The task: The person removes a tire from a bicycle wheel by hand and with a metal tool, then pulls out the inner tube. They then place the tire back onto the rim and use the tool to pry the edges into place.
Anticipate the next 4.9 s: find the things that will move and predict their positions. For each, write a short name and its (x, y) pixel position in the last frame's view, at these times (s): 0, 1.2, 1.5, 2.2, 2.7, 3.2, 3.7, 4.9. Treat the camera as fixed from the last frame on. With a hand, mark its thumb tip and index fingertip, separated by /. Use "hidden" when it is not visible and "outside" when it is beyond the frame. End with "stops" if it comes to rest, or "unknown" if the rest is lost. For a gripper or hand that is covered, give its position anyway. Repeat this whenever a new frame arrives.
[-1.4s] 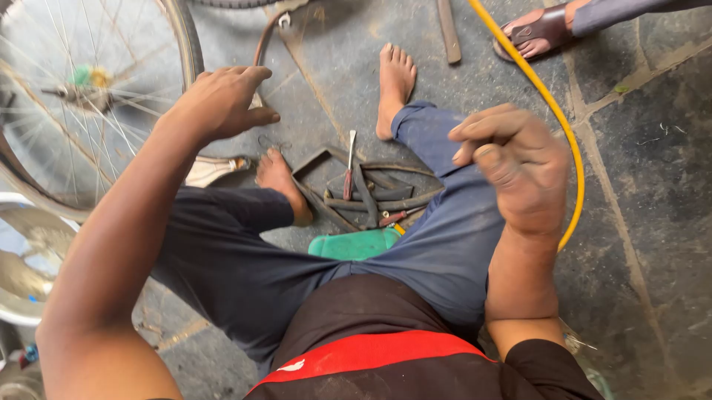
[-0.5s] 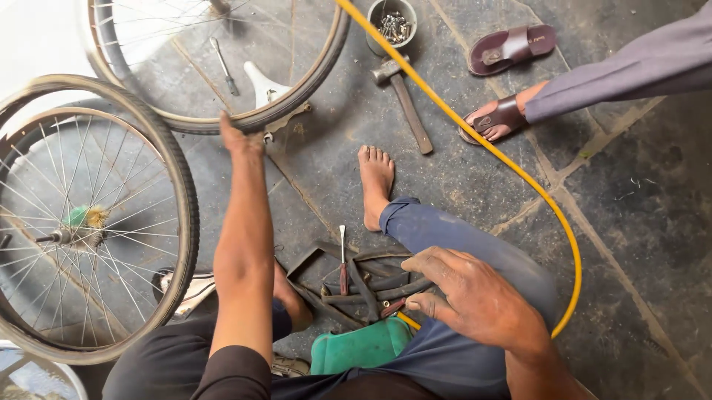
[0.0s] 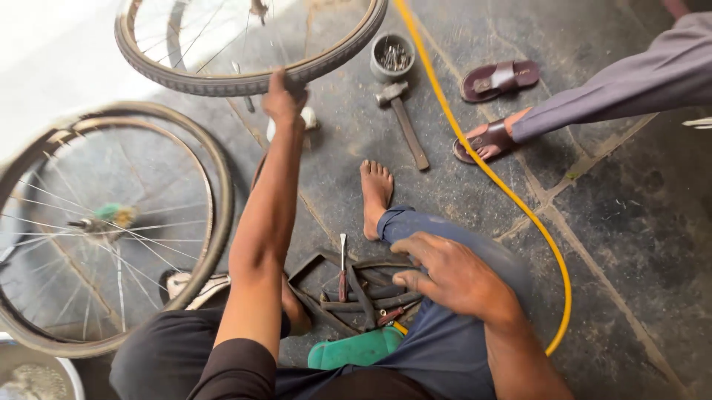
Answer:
bicycle wheel with black treaded tire: (254, 17) outside outside outside (423, 354) (334, 344) (362, 392) outside
left hand: (279, 71)/(287, 76) (284, 271)/(267, 252) (326, 300)/(314, 270) outside/(417, 325) (428, 362)/(435, 341) (409, 339)/(423, 327) (416, 329)/(425, 333) (399, 338)/(412, 347)

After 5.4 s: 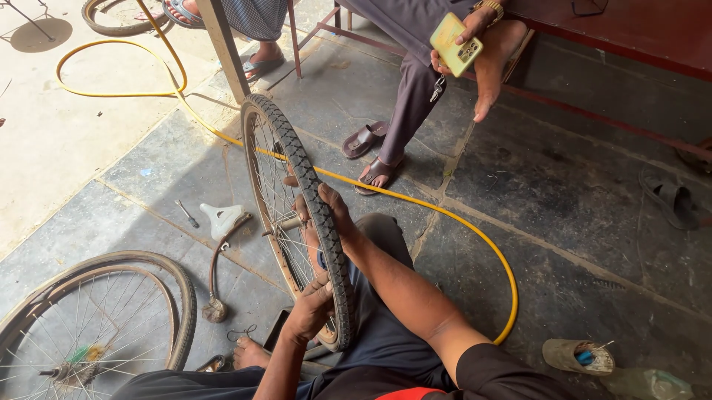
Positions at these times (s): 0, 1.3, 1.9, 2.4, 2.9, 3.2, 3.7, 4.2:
left hand: (331, 282)/(341, 281) (307, 266)/(316, 272) (329, 288)/(334, 288) (332, 287)/(338, 290) (326, 292)/(332, 298) (305, 272)/(313, 275) (258, 269)/(262, 267) (272, 318)/(273, 320)
right hand: (324, 184)/(292, 173) (324, 183)/(293, 171) (325, 184)/(296, 170) (323, 187)/(291, 176) (311, 197)/(275, 196) (317, 197)/(280, 194) (328, 178)/(298, 167) (339, 171)/(307, 162)

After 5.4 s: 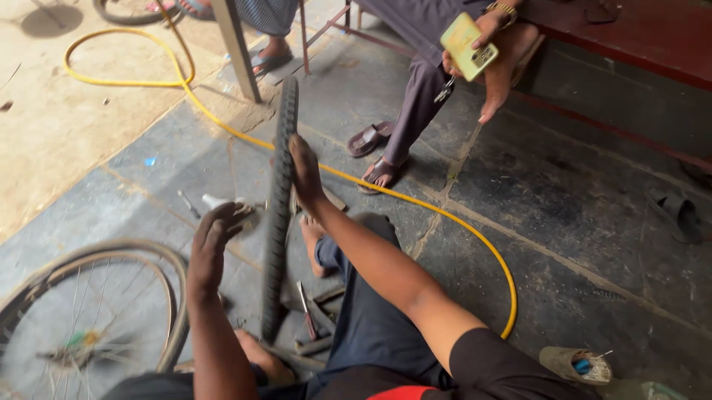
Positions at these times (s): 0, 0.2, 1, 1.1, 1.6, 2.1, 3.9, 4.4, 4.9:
bicycle wheel with black treaded tire: (280, 211) (269, 198) (246, 202) (239, 195) (234, 189) (235, 186) hidden hidden hidden
red-handled flat screwdriver: (306, 311) (306, 311) (306, 311) (306, 311) (306, 311) (306, 311) (306, 311) (306, 311) (294, 284)
left hand: (224, 224)/(230, 206) (266, 228)/(234, 201) (209, 172)/(180, 165) (196, 156)/(166, 155) (182, 143)/(155, 144) (178, 129)/(153, 144) unknown
right hand: (295, 143)/(279, 145) (272, 134)/(263, 147) (230, 158)/(235, 125) (217, 147)/(225, 115) (199, 134)/(208, 104) (188, 120)/(208, 101) unknown

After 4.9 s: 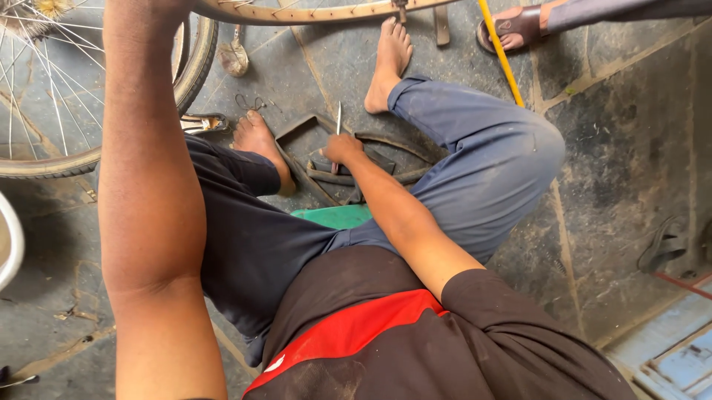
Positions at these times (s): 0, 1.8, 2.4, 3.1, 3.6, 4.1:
red-handled flat screwdriver: (337, 136) (661, 223) outside outside outside (688, 42)
right hand: (321, 152)/(332, 147) (427, 29)/(425, 6) outside outside outside outside

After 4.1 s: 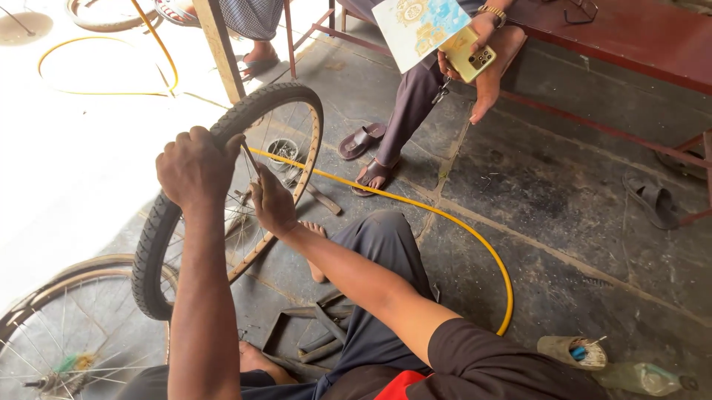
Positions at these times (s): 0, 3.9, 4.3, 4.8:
right hand: (255, 185)/(258, 163) (391, 315)/(398, 318) (393, 291)/(397, 293) (400, 245)/(396, 246)

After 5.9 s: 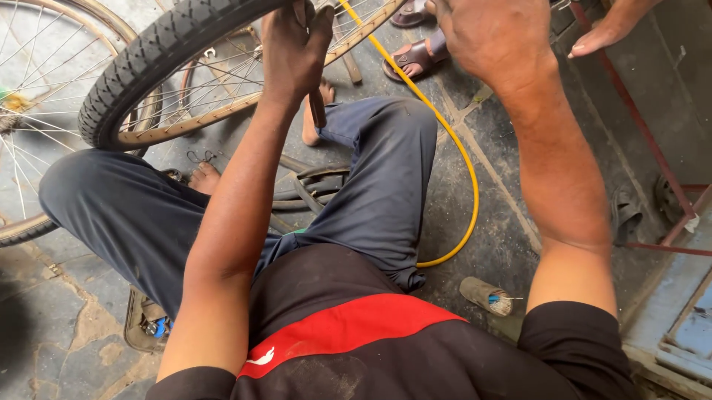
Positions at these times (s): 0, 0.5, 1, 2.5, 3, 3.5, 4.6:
bicycle wheel with black treaded tire: (245, 61) (241, 57) (250, 72) (256, 58) (253, 68) (261, 73) (242, 32)
red-handled flat screwdriver: (316, 100) (318, 100) (347, 112) (341, 113) (361, 113) (361, 115) (383, 49)
left hand: (328, 14)/(309, 22) (332, 28)/(315, 22) (355, 61)/(350, 46) (352, 56)/(336, 16) (332, 26)/(343, 48) (312, 38)/(322, 20) outside

